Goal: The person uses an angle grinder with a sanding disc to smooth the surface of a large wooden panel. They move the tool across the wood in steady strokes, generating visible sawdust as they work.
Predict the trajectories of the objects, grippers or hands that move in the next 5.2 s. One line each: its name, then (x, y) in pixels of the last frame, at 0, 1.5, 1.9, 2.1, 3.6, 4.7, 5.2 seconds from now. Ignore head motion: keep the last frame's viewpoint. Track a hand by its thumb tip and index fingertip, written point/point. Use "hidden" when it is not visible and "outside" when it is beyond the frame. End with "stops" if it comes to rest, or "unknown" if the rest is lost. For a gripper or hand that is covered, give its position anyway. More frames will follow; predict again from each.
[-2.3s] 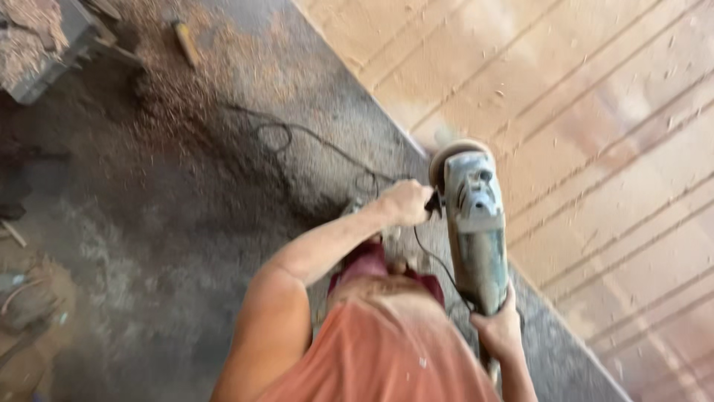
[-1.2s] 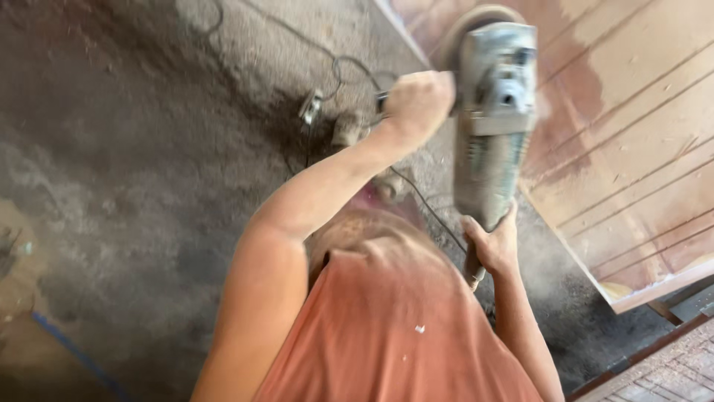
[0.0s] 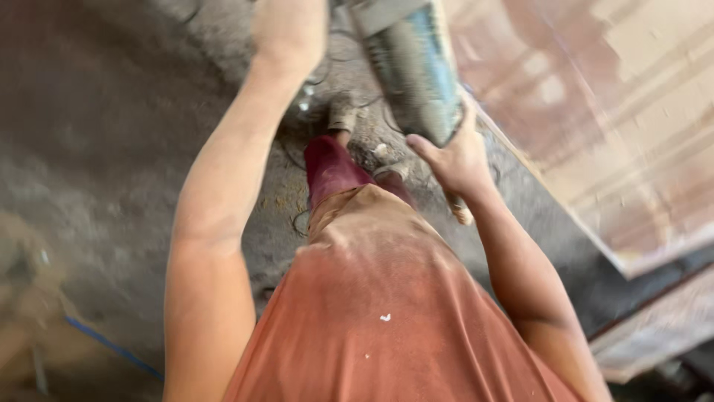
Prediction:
gray angle grinder with sanding disc: (399, 28) (482, 111) (531, 171) (500, 138) (497, 201) (569, 296) (561, 251)
left hand: (318, 7)/(314, 10) (416, 83)/(406, 78) (481, 130)/(474, 128) (445, 101)/(435, 100) (466, 171)/(464, 162) unknown
right hand: (414, 139)/(468, 87) (478, 205)/(522, 169) (497, 238)/(528, 216) (477, 218)/(514, 192) (471, 267)/(507, 247) (547, 321)/(553, 312) (523, 306)/(539, 292)

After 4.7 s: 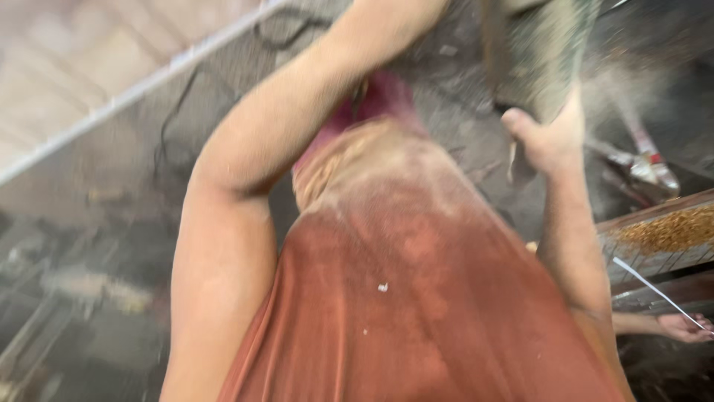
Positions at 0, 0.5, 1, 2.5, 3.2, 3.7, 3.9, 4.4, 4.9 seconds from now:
gray angle grinder with sanding disc: (535, 28) (355, 57) outside outside outside outside outside (328, 40) (236, 78)
right hand: (506, 117)/(549, 72) (405, 158)/(457, 92) (510, 124)/(558, 80) (484, 113)/(536, 66) (529, 101)/(577, 63) (486, 120)/(536, 63) (538, 95)/(561, 61) (384, 142)/(406, 89) (326, 145)/(343, 60)

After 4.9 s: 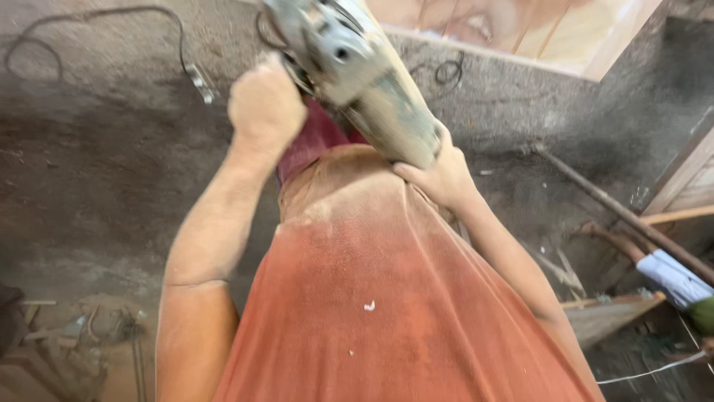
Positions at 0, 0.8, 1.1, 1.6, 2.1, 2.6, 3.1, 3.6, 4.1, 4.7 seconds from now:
gray angle grinder with sanding disc: (356, 76) (575, 122) (477, 78) (283, 6) (415, 51) (520, 99) (581, 142) (515, 113) outside outside
left hand: (291, 85)/(281, 76) (524, 106)/(522, 104) (407, 73)/(400, 78) (216, 40)/(209, 47) (342, 84)/(333, 85) (453, 105)/(448, 106) (541, 119)/(535, 121) (455, 99)/(450, 100) (168, 30)/(158, 33) (196, 30)/(186, 36)
right hand: (399, 170)/(437, 119) (541, 203)/(547, 176) (484, 175)/(501, 136) (363, 116)/(387, 52) (465, 144)/(494, 86) (531, 183)/(562, 140) (549, 213)/(565, 191) (497, 198)/(518, 164) (324, 113)/(349, 48) (341, 107)/(366, 47)

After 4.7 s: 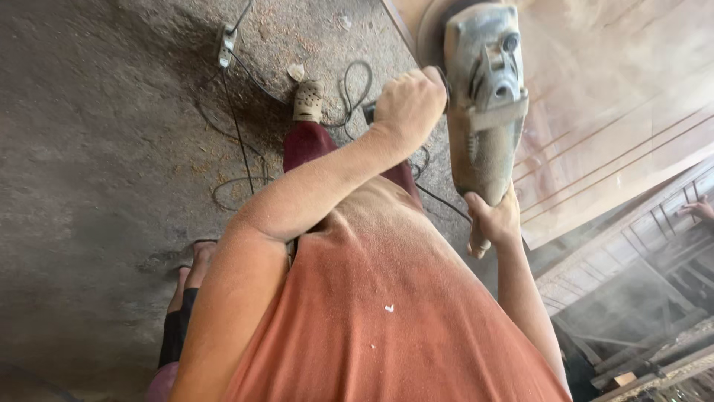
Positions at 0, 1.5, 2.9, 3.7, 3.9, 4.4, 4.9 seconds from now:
gray angle grinder with sanding disc: (486, 109) (501, 101) (502, 209) (515, 244) (523, 268) (518, 240) (475, 133)
left hand: (420, 87)/(412, 86) (455, 46)/(450, 42) (489, 171)/(489, 166) (507, 212)/(507, 205) (518, 236)/(517, 234) (509, 210)/(506, 204) (456, 120)/(450, 102)
right hand: (468, 197)/(494, 172) (473, 184)/(507, 163) (466, 258)/(478, 249) (480, 287)/(490, 278) (485, 300)/(490, 292) (478, 282)/(481, 271) (458, 223)/(480, 205)

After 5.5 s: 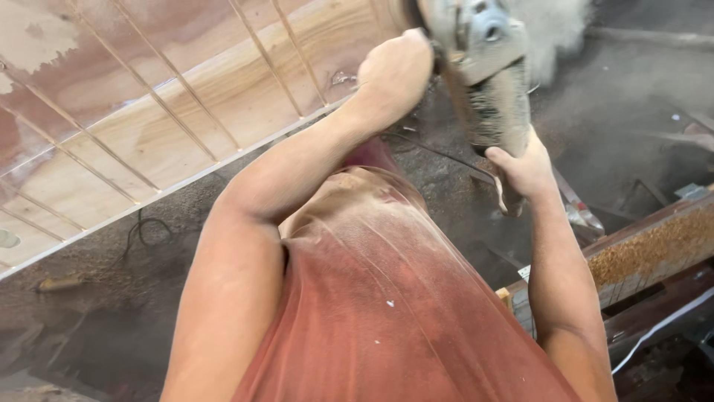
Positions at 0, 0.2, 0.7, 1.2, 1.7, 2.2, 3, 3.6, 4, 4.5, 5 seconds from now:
gray angle grinder with sanding disc: (486, 61) (524, 49) (228, 118) (135, 181) (290, 77) (125, 144) (72, 152) outside outside (131, 157) (96, 188)
left hand: (413, 59)/(408, 55) (463, 29)/(462, 34) (176, 143)/(165, 143) (111, 214)/(101, 212) (238, 112)/(233, 115) (103, 180)/(102, 188) (58, 198)/(58, 203) (2, 240)/(5, 245) (2, 234)/(9, 237) (106, 199)/(103, 201) (56, 221)/(57, 222)
right hand: (489, 152)/(507, 122) (507, 146)/(512, 125) (301, 194)/(308, 150) (217, 223)/(219, 155) (372, 151)/(376, 106) (232, 191)/(226, 142) (179, 193)/(177, 139) (85, 237)/(73, 180) (66, 244)/(57, 192) (222, 206)/(230, 156) (180, 233)/(186, 177)

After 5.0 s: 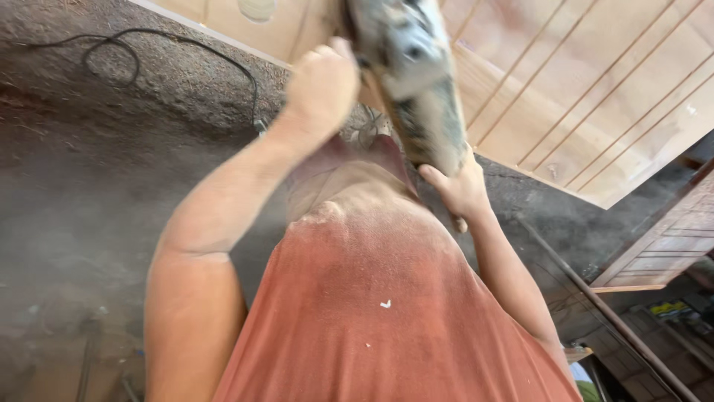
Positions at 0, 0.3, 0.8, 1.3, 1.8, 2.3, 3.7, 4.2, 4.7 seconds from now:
gray angle grinder with sanding disc: (416, 85) (435, 97) (539, 150) (543, 167) (369, 39) outside outside (347, 9) outside
left hand: (344, 62)/(336, 62) (366, 82)/(357, 82) (488, 136)/(481, 132) (506, 141)/(505, 137) (298, 37)/(285, 36) unknown
right hand: (426, 172)/(456, 139) (452, 178)/(486, 141) (526, 222)/(536, 206) (500, 246)/(512, 220) (389, 163)/(408, 122) (268, 31)/outside (246, 7)/outside (394, 117)/(417, 94) (319, 100)/(356, 51)

